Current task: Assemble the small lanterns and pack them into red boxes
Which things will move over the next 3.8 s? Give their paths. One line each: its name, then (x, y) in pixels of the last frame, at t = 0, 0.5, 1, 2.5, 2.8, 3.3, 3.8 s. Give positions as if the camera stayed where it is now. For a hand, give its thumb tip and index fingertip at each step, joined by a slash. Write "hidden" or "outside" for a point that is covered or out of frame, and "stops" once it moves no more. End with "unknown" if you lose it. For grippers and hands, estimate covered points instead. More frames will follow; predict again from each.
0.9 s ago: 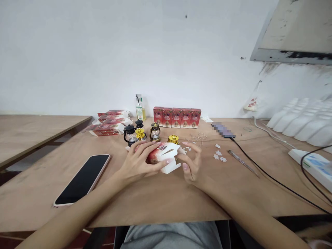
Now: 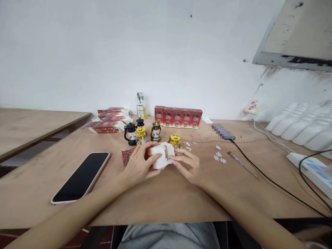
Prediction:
red cardboard box with white flaps: (151, 155) (149, 159) (149, 164) (151, 168) (152, 168) (151, 168) (152, 165)
left hand: (160, 164)/(161, 155) (159, 165)/(163, 150) (161, 170)/(163, 160) (163, 178)/(167, 167) (164, 178)/(167, 168) (166, 177)/(167, 166) (169, 175)/(172, 161)
right hand: (176, 162)/(168, 158) (178, 158)/(171, 152) (173, 166)/(164, 158) (172, 173)/(176, 166) (171, 172)/(175, 166) (170, 172)/(175, 165) (170, 172)/(175, 161)

